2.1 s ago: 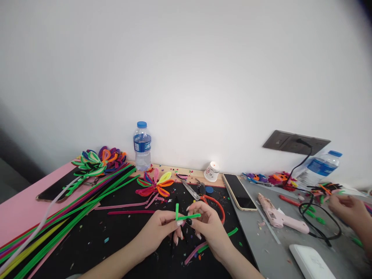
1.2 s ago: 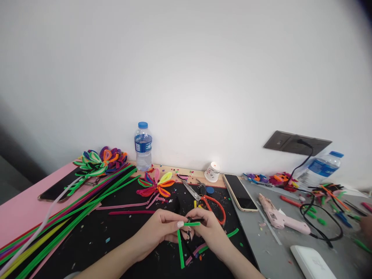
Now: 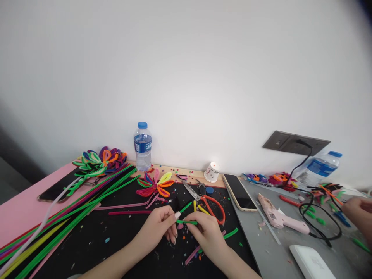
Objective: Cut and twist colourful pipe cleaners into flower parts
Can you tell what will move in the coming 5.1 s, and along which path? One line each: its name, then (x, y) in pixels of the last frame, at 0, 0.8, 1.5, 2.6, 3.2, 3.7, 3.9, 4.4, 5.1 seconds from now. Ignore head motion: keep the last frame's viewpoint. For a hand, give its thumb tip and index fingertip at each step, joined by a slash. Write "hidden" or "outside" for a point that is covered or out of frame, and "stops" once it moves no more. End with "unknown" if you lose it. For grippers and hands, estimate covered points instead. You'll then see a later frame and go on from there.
green and black pipe cleaner piece: (184, 217) (186, 218) (188, 223) (183, 220) (181, 236) hidden hidden hidden hidden
left hand: (181, 212)/(175, 224) (185, 221)/(177, 231) (185, 228)/(180, 237) (180, 224)/(186, 217) (182, 236)/(182, 248) (187, 236)/(184, 254) (184, 235)/(180, 252) (180, 234)/(176, 246) (181, 234)/(179, 246)
right hand: (188, 224)/(184, 224) (191, 211)/(195, 218) (191, 210)/(195, 218) (190, 212)/(194, 219) (183, 232)/(191, 238) (186, 231)/(188, 244) (185, 227)/(193, 242) (189, 229)/(193, 242) (188, 229)/(195, 238)

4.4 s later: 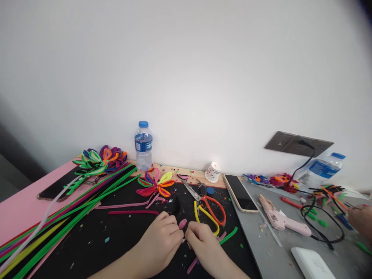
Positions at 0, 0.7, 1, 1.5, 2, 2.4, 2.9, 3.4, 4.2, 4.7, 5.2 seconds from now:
green and black pipe cleaner piece: hidden hidden hidden (174, 252) (173, 241) (169, 222) (167, 218) (166, 216) (169, 202) (170, 202) (166, 220)
scissors with yellow and orange handles: (200, 199) (200, 199) (200, 199) (200, 199) (200, 199) (200, 199) (200, 199) (196, 209) (191, 217) (191, 218) (193, 220)
left hand: (181, 235)/(177, 247) (181, 236)/(179, 248) (184, 235)/(181, 254) (190, 239)/(187, 260) (187, 226)/(185, 244) (177, 208)/(178, 222) (174, 204)/(174, 218) (171, 203)/(172, 216) (170, 204)/(173, 217) (171, 206)/(173, 219) (174, 208)/(174, 222)
right hand: (190, 230)/(193, 243) (189, 230)/(195, 239) (188, 227)/(194, 240) (187, 229)/(193, 242) (196, 213)/(197, 225) (213, 211)/(210, 198) (215, 218)/(207, 203) (199, 219)/(206, 223) (195, 231)/(201, 229) (193, 232)/(203, 232) (198, 233)/(207, 230)

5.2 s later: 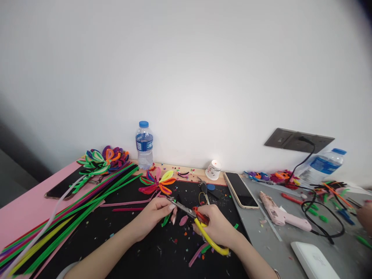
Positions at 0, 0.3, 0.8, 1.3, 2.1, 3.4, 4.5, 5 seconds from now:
green and black pipe cleaner piece: (167, 216) (162, 232) (170, 203) (173, 197) (172, 198) (171, 232) (175, 208) (174, 200)
scissors with yellow and orange handles: (194, 215) (194, 223) (192, 210) (190, 214) (189, 215) (194, 231) (195, 214) (194, 215)
left hand: (175, 204)/(175, 218) (173, 218)/(168, 230) (177, 208)/(175, 195) (168, 202)/(172, 201) (172, 199)/(171, 209) (168, 233)/(171, 234) (174, 216)/(175, 210) (173, 204)/(173, 209)
right hand: (199, 228)/(207, 225) (197, 237)/(208, 230) (193, 223)/(204, 228) (191, 228)/(201, 234) (191, 227)/(198, 234) (197, 239)/(205, 232) (198, 225)/(200, 213) (193, 228)/(202, 222)

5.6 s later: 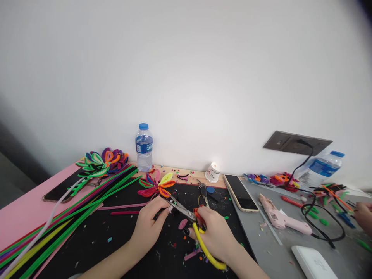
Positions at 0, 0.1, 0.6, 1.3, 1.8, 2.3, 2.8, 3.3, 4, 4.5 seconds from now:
green and black pipe cleaner piece: (171, 201) (171, 201) (172, 202) (172, 202) (172, 201) (172, 201) (172, 201) (172, 202) (174, 213) (173, 231)
scissors with yellow and orange handles: (194, 216) (194, 217) (194, 218) (194, 218) (191, 220) (191, 220) (190, 221) (191, 221) (196, 224) (195, 233)
left hand: (169, 208)/(171, 212) (169, 207)/(171, 211) (171, 208)/(173, 214) (170, 211)/(173, 215) (168, 210)/(175, 211) (169, 209)/(174, 210) (171, 210)/(174, 212) (170, 208)/(173, 212) (172, 217)/(173, 217) (170, 231)/(171, 232)
right hand: (192, 231)/(202, 227) (192, 232)/(202, 228) (192, 234)/(203, 227) (193, 234)/(203, 228) (191, 234)/(201, 234) (189, 235)/(200, 234) (191, 233)/(201, 241) (192, 233)/(202, 238) (195, 240)/(206, 231) (194, 250)/(203, 236)

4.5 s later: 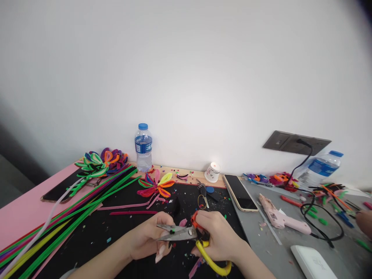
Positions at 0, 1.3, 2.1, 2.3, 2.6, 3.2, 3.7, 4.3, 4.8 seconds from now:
green and black pipe cleaner piece: (172, 231) (171, 203) (172, 220) (179, 222) (186, 223) (189, 220) (187, 217) (189, 221) (187, 225)
scissors with yellow and orange handles: (195, 233) (195, 216) (197, 205) stops
left hand: (170, 231)/(171, 232) (174, 207)/(173, 216) (179, 209)/(178, 215) (180, 213)/(179, 213) (183, 219)/(183, 217) (181, 220)/(178, 229) (182, 214)/(175, 227) (184, 221)/(179, 232) (185, 225)/(175, 241)
right hand: (194, 250)/(202, 236) (200, 225)/(204, 226) (203, 213)/(205, 209) (204, 208)/(202, 206) (190, 230)/(190, 233) (191, 221)/(192, 228) (198, 217)/(193, 219) (194, 215)/(198, 231) (193, 218)/(197, 233)

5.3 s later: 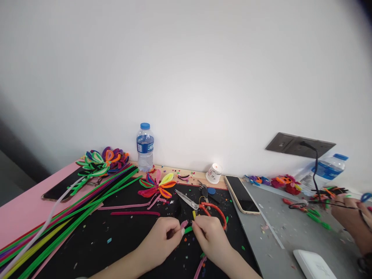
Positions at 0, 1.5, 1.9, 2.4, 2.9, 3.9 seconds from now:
green and black pipe cleaner piece: (188, 229) (189, 199) stops
light pink pipe cleaner: (124, 206) (125, 208) (128, 224) (155, 253) (171, 258) (180, 241)
dark magenta pipe cleaner: (135, 213) (135, 213) (131, 228) (161, 256) (177, 259) (191, 242)
left hand: (184, 228)/(174, 241) (144, 211)/(141, 207) (145, 214)/(141, 217) (179, 234)/(174, 236) (189, 237)/(183, 240) (189, 202)/(184, 208)
right hand: (193, 221)/(201, 236) (206, 203)/(202, 209) (206, 204)/(201, 211) (192, 223)/(190, 226) (193, 219)/(193, 226) (203, 203)/(202, 212)

